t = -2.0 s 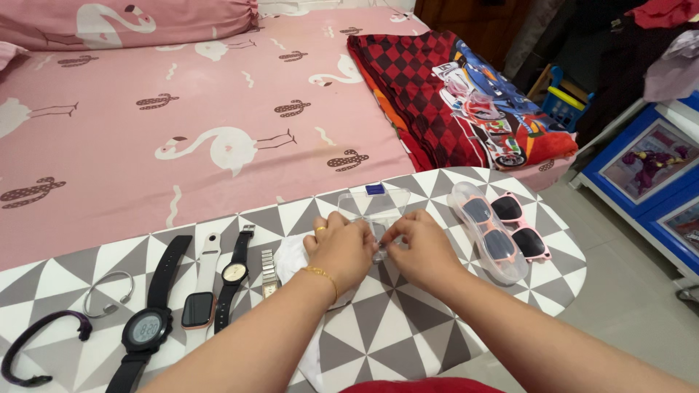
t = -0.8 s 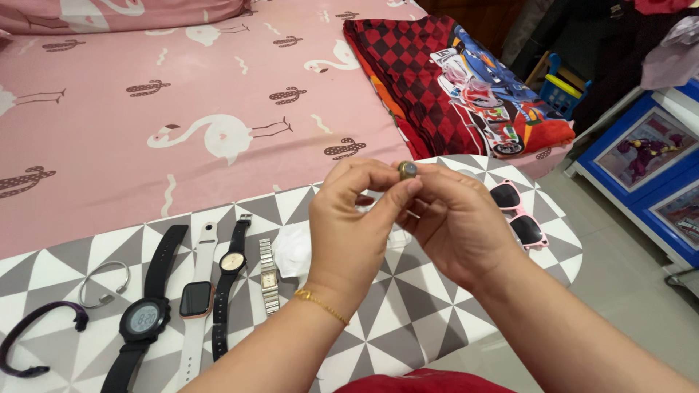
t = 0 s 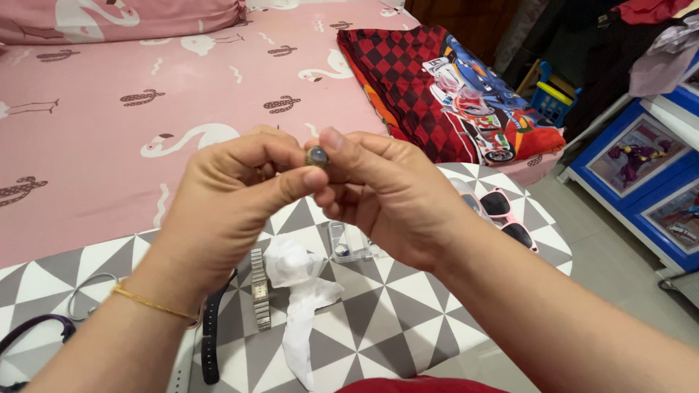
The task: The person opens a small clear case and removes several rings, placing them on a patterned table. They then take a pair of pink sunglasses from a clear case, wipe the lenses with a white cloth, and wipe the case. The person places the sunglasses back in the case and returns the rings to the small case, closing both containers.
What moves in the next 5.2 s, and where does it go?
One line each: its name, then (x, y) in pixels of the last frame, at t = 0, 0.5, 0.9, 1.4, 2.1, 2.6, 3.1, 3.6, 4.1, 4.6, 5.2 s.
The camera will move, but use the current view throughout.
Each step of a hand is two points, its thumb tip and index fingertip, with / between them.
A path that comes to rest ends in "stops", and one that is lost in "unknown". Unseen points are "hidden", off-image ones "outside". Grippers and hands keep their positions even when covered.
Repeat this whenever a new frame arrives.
gold ring with gray stone: (317, 156) (300, 150) (281, 123) (271, 80) (288, 16) (293, 22) (317, 66) (333, 112) (348, 140) (353, 170) (344, 191)
left hand: (315, 178)/(308, 173) (291, 168)/(289, 170) (274, 138)/(277, 140) (261, 92)/(268, 93) (278, 37)/(285, 47) (294, 47)/(291, 65) (317, 88)/(309, 95) (332, 134)/(332, 124) (340, 158)/(325, 143) (360, 246)/(357, 222) (356, 258)/(371, 227)
right hand: (336, 131)/(321, 161) (324, 132)/(305, 159) (302, 132)/(283, 127) (291, 96)/(278, 85) (312, 37)/(298, 40) (317, 41)/(296, 35) (332, 70)/(321, 77) (360, 100)/(341, 116) (368, 139)/(356, 146) (366, 169)/(351, 161) (360, 194)/(347, 174)

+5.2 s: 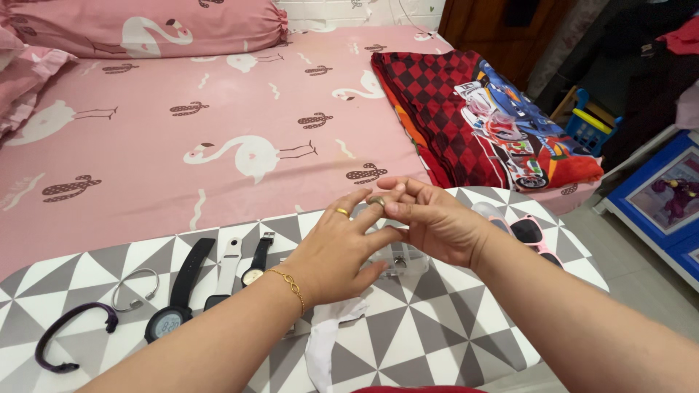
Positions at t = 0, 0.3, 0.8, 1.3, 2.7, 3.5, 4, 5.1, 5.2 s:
gold ring with gray stone: (376, 202) (378, 214) (377, 219) (373, 232) (342, 228) hidden hidden hidden hidden
white wiping cloth: (328, 319) (328, 319) (328, 319) (328, 319) (328, 319) (328, 319) (331, 292) (355, 246) (355, 253)
left hand: (384, 267)/(400, 238) (377, 277)/(392, 253) (368, 277)/(386, 264) (364, 285)/(383, 278) (370, 260)/(363, 253) (358, 233)/(354, 244) (320, 219)/(325, 227) (351, 238)/(352, 235) (351, 238)/(349, 234)
right hand: (391, 205)/(379, 185) (393, 216)/(382, 186) (390, 227)/(378, 208) (384, 245)/(371, 223) (392, 271)/(385, 263) (397, 269)/(389, 255) (358, 279)/(357, 275) (354, 226)/(352, 230) (355, 221)/(354, 225)

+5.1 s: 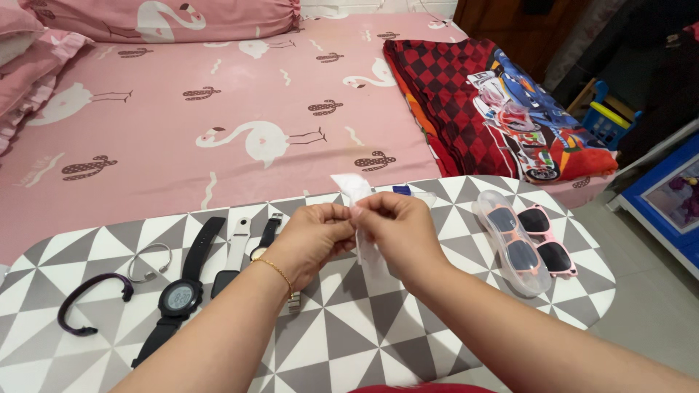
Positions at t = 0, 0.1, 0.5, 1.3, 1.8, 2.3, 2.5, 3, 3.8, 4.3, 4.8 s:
gold ring with gray stone: hidden hidden hidden hidden (326, 210) (342, 201) (340, 199) (343, 201) (327, 222) (338, 223) (373, 268)
silver ring with blue stone: hidden hidden (352, 222) (359, 205) (383, 195) (376, 209) (374, 206) (368, 213) (349, 228) (363, 220) (377, 232)
white wiping cloth: (360, 224) (360, 230) (352, 239) (345, 293) stops
left hand: (357, 223)/(358, 221) (356, 222)/(355, 218) (347, 228)/(343, 223) (353, 220)/(347, 216) (384, 246)/(382, 206) (398, 252)/(407, 194) (395, 253)/(399, 200) (382, 256)/(400, 190) (376, 244)/(368, 185) (398, 238)/(391, 213) (351, 174)/(385, 250)
right hand: (360, 211)/(358, 215) (361, 206)/(360, 209) (365, 214)/(359, 219) (364, 210)/(358, 215) (397, 198)/(392, 195) (389, 224)/(378, 201) (390, 221)/(375, 189) (382, 223)/(371, 192) (399, 245)/(391, 213) (416, 224)/(411, 198) (384, 241)/(373, 225)

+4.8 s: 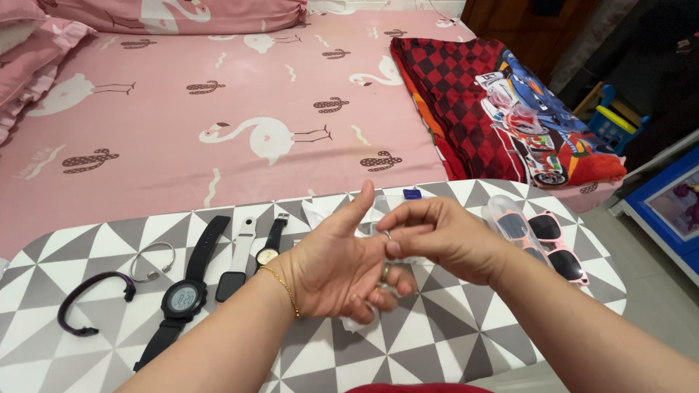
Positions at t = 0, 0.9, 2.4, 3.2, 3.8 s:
gold ring with gray stone: (384, 273) hidden (353, 270) (373, 257) (391, 245)
silver ring with blue stone: (387, 235) (404, 232) hidden hidden hidden
left hand: (363, 176)/(396, 255) (329, 185)/(404, 238) (386, 305)/(377, 248) (359, 188)/(404, 200) (338, 169)/(432, 197)
right hand: (394, 245)/(382, 228) (410, 246)/(405, 231) (395, 256)/(397, 245) (410, 231)/(396, 216) (403, 246)/(390, 242)

